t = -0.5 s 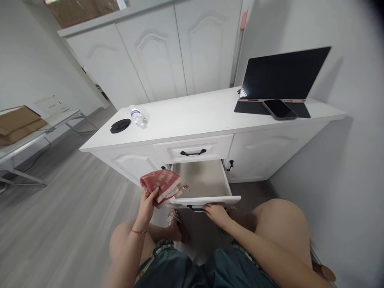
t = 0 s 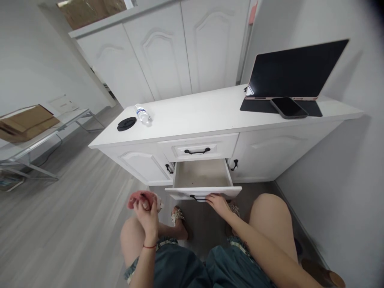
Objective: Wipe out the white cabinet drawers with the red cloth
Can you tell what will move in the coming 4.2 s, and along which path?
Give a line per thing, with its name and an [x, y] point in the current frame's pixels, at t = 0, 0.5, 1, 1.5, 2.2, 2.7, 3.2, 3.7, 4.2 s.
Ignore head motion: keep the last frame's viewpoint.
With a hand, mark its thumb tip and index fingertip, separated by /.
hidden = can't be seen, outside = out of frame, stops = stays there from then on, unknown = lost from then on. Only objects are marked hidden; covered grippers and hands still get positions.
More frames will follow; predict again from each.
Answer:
red cloth: [170, 181] [173, 180] [187, 182] [214, 184] [210, 196] [220, 196] [213, 193] [184, 192] [190, 189]
white drawer with black handle: [202, 194] [200, 186] stops
right hand: [207, 200]/[204, 200] [207, 192]/[204, 192] [226, 180]/[223, 178] [229, 172]/[227, 180] stops

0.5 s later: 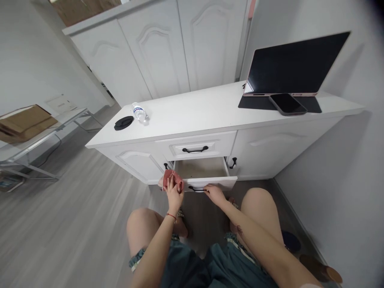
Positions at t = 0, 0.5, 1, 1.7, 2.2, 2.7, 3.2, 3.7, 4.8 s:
red cloth: [172, 179] [185, 181] [212, 182] [209, 195] [218, 195] [211, 192] [182, 191] [188, 188] [181, 197]
left hand: [181, 189]/[180, 179] [196, 190]/[195, 183] [217, 195]/[221, 188] [214, 201]/[220, 194] [220, 203]/[220, 194] [205, 190]/[205, 187] [180, 188]/[179, 186] [192, 182]/[195, 185] [178, 193]/[177, 188]
right hand: [205, 190]/[202, 190] [224, 178]/[221, 177] [227, 171]/[226, 179] [229, 171]/[225, 177] [227, 172]/[226, 178] [227, 172]/[227, 180] [227, 172]/[225, 179] [226, 172]/[226, 180] [204, 192]/[200, 189]

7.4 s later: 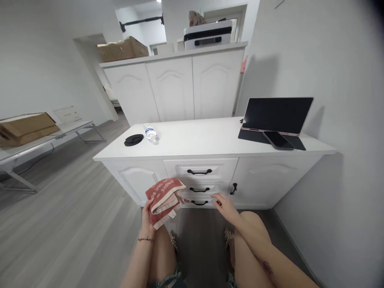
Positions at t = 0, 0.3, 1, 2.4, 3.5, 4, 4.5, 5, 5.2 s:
red cloth: [165, 208] [158, 200] [160, 202] [137, 185] [197, 188] [185, 174] [193, 168] [215, 170] [216, 172]
white drawer with black handle: [200, 169] [200, 169] [199, 170] [203, 207] stops
right hand: [214, 201]/[209, 197] [211, 180]/[209, 173] [198, 178]/[198, 174] [200, 216]/[201, 214] [201, 223]/[201, 220] stops

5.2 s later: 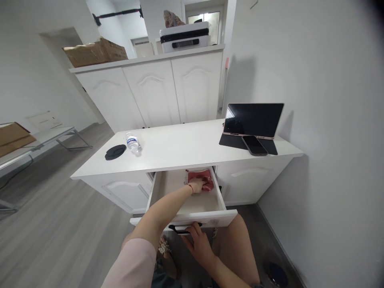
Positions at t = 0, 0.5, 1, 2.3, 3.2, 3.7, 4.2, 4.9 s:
red cloth: [200, 179] [204, 200] [186, 201] [169, 187] [136, 180] [167, 198] [197, 197] [213, 202]
white drawer with black handle: [186, 222] [187, 222] [187, 223] [186, 222] [185, 205] stops
left hand: [203, 191]/[208, 184] [200, 210]/[208, 209] [176, 210]/[184, 212] [163, 197]/[173, 188] [133, 190]/[136, 187] [173, 212]/[174, 206] [203, 213]/[204, 206] [214, 216]/[218, 207]
right hand: [185, 235]/[185, 232] [185, 235]/[185, 232] [185, 236]/[185, 232] [185, 235]/[186, 231] [183, 217]/[185, 214] [184, 215]/[184, 210] unknown

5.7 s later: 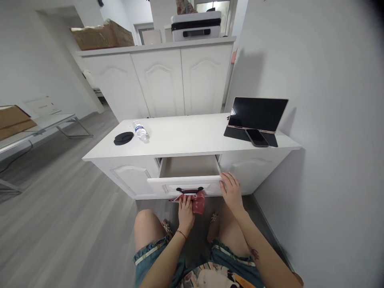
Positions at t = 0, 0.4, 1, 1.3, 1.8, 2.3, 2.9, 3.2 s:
red cloth: [193, 201] [175, 196] [178, 187] [202, 186] [214, 197] [196, 204] [181, 216] [181, 218]
white drawer with black handle: [190, 186] [190, 186] [191, 186] [190, 187] [189, 186] [190, 186] [190, 184] [189, 173]
left hand: [190, 210]/[194, 199] [180, 202]/[173, 193] [185, 195]/[180, 185] [205, 199]/[207, 190] [214, 204]/[221, 200] [196, 213]/[203, 205] [181, 214]/[179, 210] [181, 217]/[181, 213]
right hand: [222, 182]/[220, 175] [222, 182]/[219, 174] [229, 183]/[220, 174] [232, 183]/[221, 174] [232, 183]/[220, 174] [214, 183]/[213, 175] [200, 184]/[197, 175] [200, 173]/[197, 163]

